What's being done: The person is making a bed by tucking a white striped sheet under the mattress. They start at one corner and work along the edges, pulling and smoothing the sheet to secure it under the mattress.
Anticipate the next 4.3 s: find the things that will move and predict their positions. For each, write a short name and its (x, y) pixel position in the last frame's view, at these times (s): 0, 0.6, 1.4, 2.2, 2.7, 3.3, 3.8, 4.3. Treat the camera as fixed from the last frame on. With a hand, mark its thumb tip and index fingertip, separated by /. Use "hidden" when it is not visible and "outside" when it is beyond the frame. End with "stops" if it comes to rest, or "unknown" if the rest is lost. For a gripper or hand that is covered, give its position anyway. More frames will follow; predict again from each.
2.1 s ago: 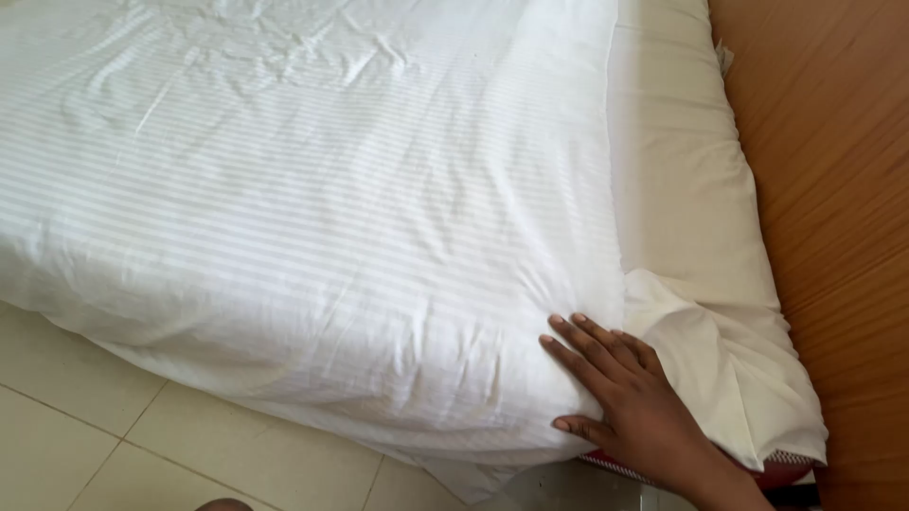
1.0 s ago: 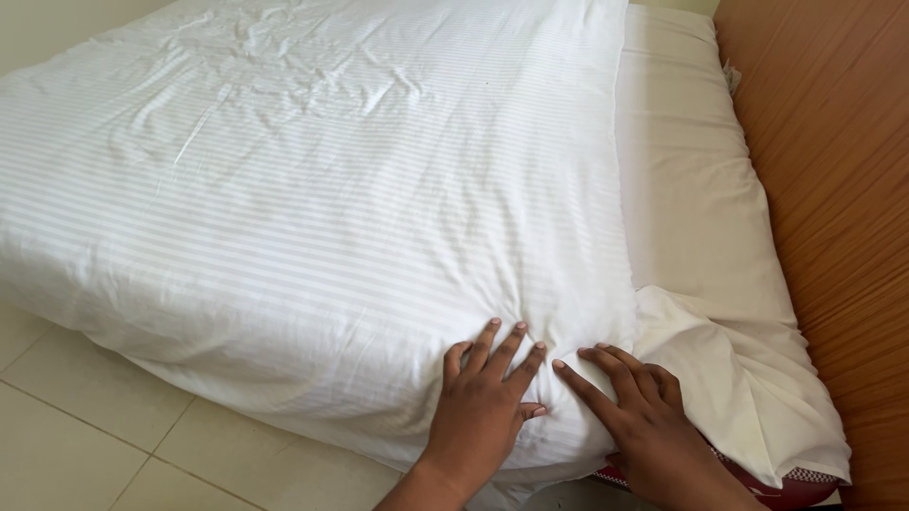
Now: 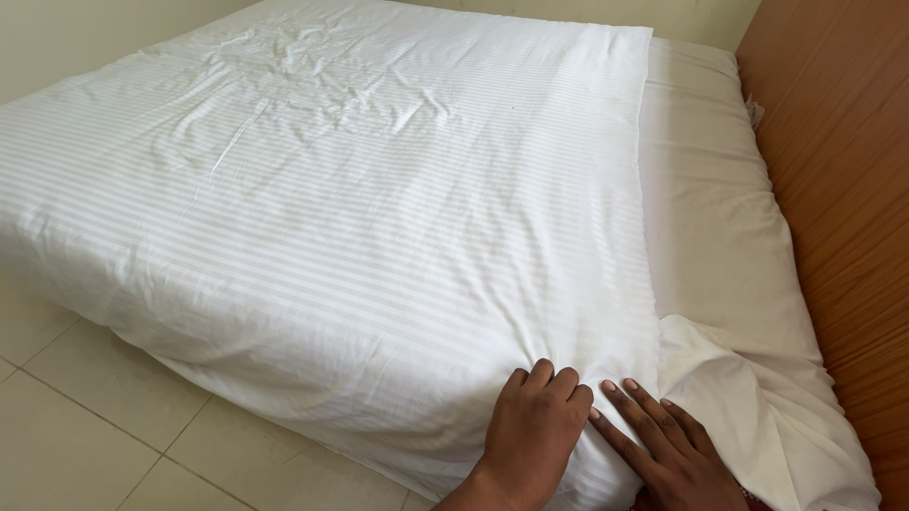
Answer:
left hand: (568, 416)/(573, 413) (555, 416)/(574, 413) (555, 375)/(569, 372) (586, 444)/(598, 423) (562, 408)/(581, 400) (556, 380)/(578, 383) (571, 366)/(585, 365) (570, 409)/(590, 378)
right hand: (628, 474)/(599, 407) (644, 466)/(598, 406) (654, 502)/(675, 478) (639, 448)/(641, 440) (613, 430)/(622, 438) (591, 470)/(611, 453) (576, 474)/(577, 473) (587, 463)/(586, 462)

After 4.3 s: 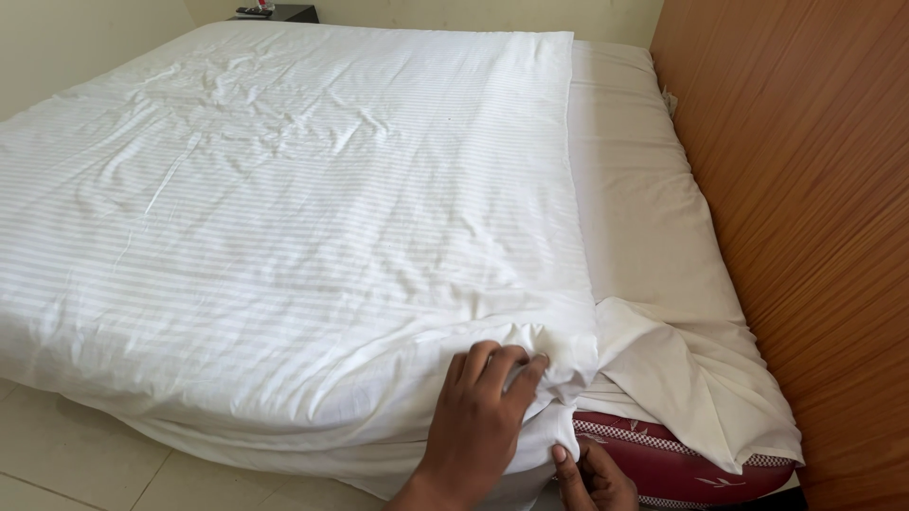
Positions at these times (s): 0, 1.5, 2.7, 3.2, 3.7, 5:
white striped sheet: (320, 234) (320, 238) (300, 224) (294, 233) (291, 231) (296, 239)
left hand: (526, 397)/(540, 363) (493, 425)/(503, 404) (505, 398)/(501, 395) (509, 393)/(503, 390) (512, 392)/(506, 390) (492, 392)/(488, 375)
right hand: (559, 447)/(558, 447) (605, 308)/(609, 300) (538, 230)/(534, 226) (548, 242)/(547, 234) (550, 271)/(549, 249) (528, 232)/(525, 221)

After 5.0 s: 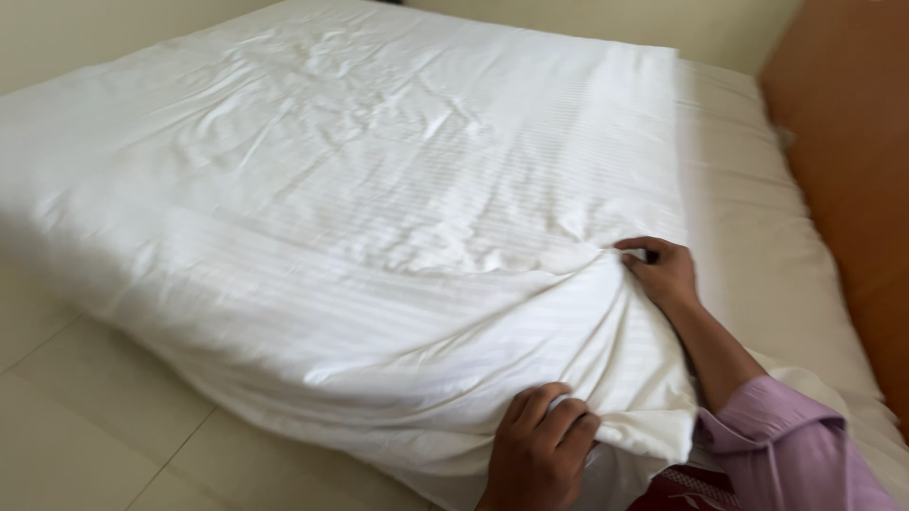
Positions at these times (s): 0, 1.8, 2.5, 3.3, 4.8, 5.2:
white striped sheet: (391, 227) (386, 209) (393, 201) (388, 216) (377, 201) (366, 213)
left hand: (593, 436)/(592, 417) (596, 309)/(595, 302) (589, 319)/(592, 304) (553, 387)/(554, 345) (522, 289)/(523, 276) (525, 344)/(537, 311)

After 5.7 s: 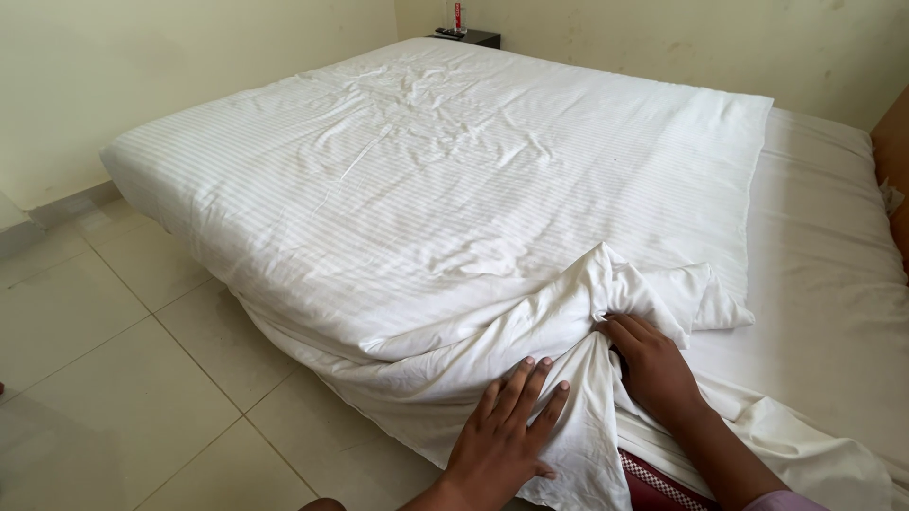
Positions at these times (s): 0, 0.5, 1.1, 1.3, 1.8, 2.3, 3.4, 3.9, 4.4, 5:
white striped sheet: (447, 213) (433, 212) (436, 208) (433, 204) (433, 204) (429, 191) (437, 190) (440, 188) (436, 179) (433, 181)
left hand: (558, 474)/(564, 385) (542, 417)/(521, 349) (505, 354)/(512, 343) (499, 330)/(501, 322) (495, 302)/(494, 300) (484, 292)/(484, 285) (484, 334)/(468, 282) (460, 288)/(467, 287) (460, 308)/(463, 261) (442, 286)/(427, 263)
right hand: (612, 346)/(599, 321) (567, 296)/(558, 283) (554, 303)/(542, 285) (545, 314)/(531, 279) (562, 371)/(528, 344) (510, 391)/(490, 352) (522, 273)/(520, 260) (503, 310)/(502, 255) (516, 283)/(509, 248) (536, 314)/(531, 255)

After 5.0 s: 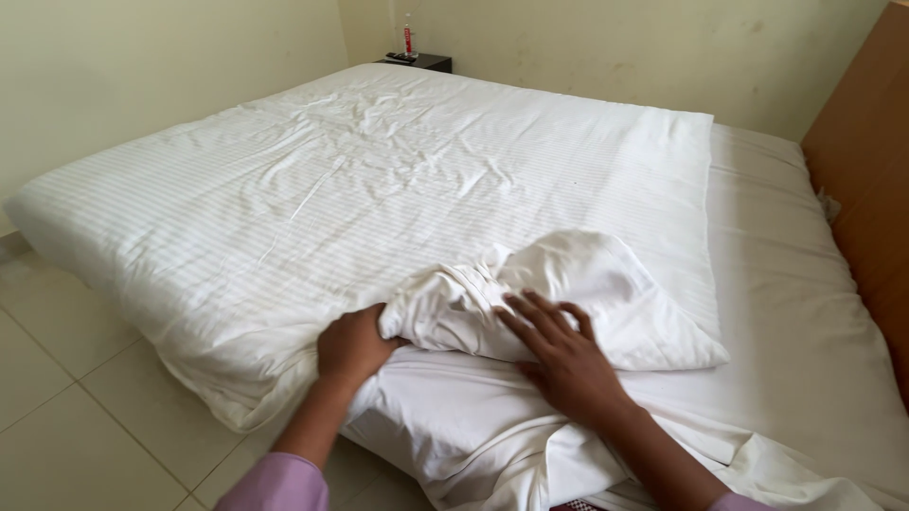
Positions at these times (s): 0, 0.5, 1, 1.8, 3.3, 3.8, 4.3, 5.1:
left hand: (409, 340)/(391, 315) (411, 319)/(383, 317) (413, 331)/(388, 316) (420, 351)/(448, 325) (445, 369)/(437, 305) (416, 325)/(428, 298) (422, 305)/(430, 283) (423, 289)/(436, 277)
right hand: (515, 369)/(504, 305) (568, 361)/(577, 320) (568, 359)/(578, 321) (575, 362)/(582, 321) (573, 348)/(573, 315) (557, 343)/(564, 302) (544, 346)/(540, 306) (542, 347)/(540, 305)

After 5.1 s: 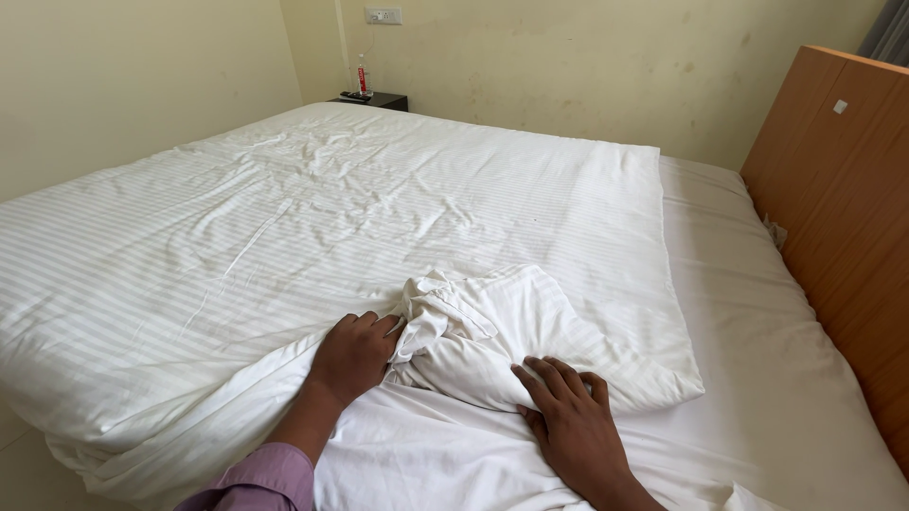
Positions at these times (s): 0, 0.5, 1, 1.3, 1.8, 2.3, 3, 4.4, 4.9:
white striped sheet: (341, 270) (350, 265) (351, 264) (350, 268) (349, 265) (343, 263) (348, 267) (376, 189) (363, 178)
left hand: (384, 349)/(398, 334) (386, 333)/(399, 323) (388, 329)/(400, 317) (386, 325)/(397, 313) (384, 327)/(394, 316) (384, 331)/(400, 312) (341, 368)/(321, 323) (373, 348)/(339, 279) (347, 315)/(343, 283)
right hand: (520, 409)/(514, 361) (519, 408)/(515, 358) (520, 408)/(517, 362) (520, 409)/(515, 364) (454, 402)/(442, 347) (437, 355)/(417, 318) (439, 346)/(417, 310) unknown

